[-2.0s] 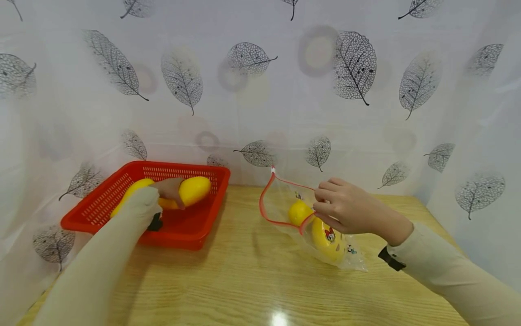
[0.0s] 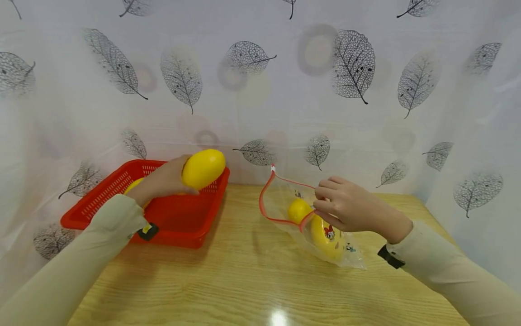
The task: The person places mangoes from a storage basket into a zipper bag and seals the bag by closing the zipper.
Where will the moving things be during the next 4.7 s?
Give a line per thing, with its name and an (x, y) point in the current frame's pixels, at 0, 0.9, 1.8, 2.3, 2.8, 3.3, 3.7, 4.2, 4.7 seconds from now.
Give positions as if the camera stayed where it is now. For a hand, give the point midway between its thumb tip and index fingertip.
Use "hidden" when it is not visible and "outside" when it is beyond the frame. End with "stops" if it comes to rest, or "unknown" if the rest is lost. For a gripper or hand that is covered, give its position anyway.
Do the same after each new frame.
yellow mango: (202, 169) (222, 179) (253, 192) (265, 196) (272, 198) (277, 199) (279, 198) (283, 201) (286, 207)
left hand: (198, 176) (218, 184) (246, 198) (257, 200) (263, 202) (269, 199) (270, 198) (279, 202) (284, 205)

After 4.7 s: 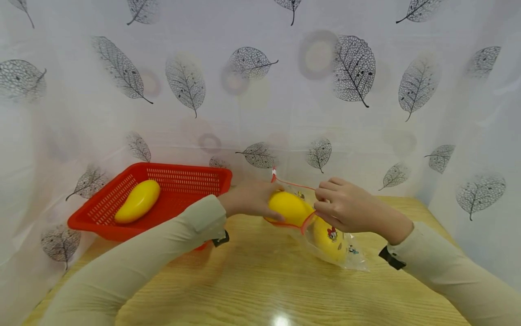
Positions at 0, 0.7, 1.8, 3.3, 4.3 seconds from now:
yellow mango: (287, 208) (291, 224) (297, 215) (291, 231) (291, 231)
left hand: (286, 206) (292, 197) (277, 194) (243, 191) (170, 169)

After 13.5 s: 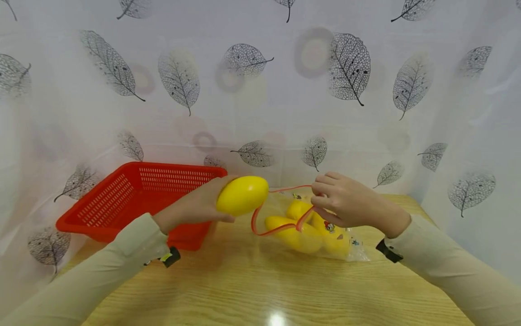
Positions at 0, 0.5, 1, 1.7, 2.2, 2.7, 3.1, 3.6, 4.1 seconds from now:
yellow mango: (242, 196) (247, 202) (253, 206) (259, 208) (265, 208) (270, 211) (274, 211) (277, 211) (280, 210)
left hand: (239, 199) (244, 206) (250, 208) (254, 211) (259, 210) (266, 213) (271, 213) (274, 211) (281, 209)

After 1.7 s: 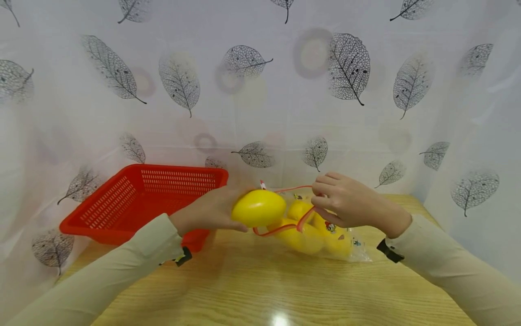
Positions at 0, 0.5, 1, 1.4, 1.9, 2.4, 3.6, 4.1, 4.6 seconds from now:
yellow mango: (259, 208) (265, 209) (270, 211) (274, 211) (276, 211) (280, 210) (277, 215) (282, 211) (283, 213)
left hand: (254, 212) (259, 211) (266, 214) (271, 213) (274, 212) (281, 210) (263, 215) (268, 202) (261, 196)

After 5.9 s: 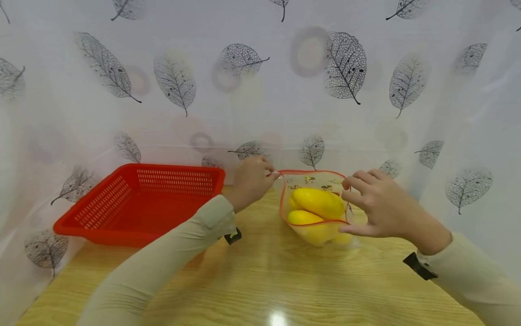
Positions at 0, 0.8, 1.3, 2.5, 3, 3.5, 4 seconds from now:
yellow mango: (308, 225) (310, 215) (278, 236) (281, 249) stops
yellow mango: (318, 203) (316, 193) (316, 222) (317, 227) (317, 229) (317, 230) (318, 237)
clear zipper bag with red seal: (318, 210) (314, 203) (304, 215) (302, 229) (302, 231) stops
left hand: (278, 176) (275, 165) (261, 165) (252, 191) (246, 190) stops
right hand: (341, 214) (353, 204) (364, 182) (360, 187) (361, 189) (331, 188) (285, 192)

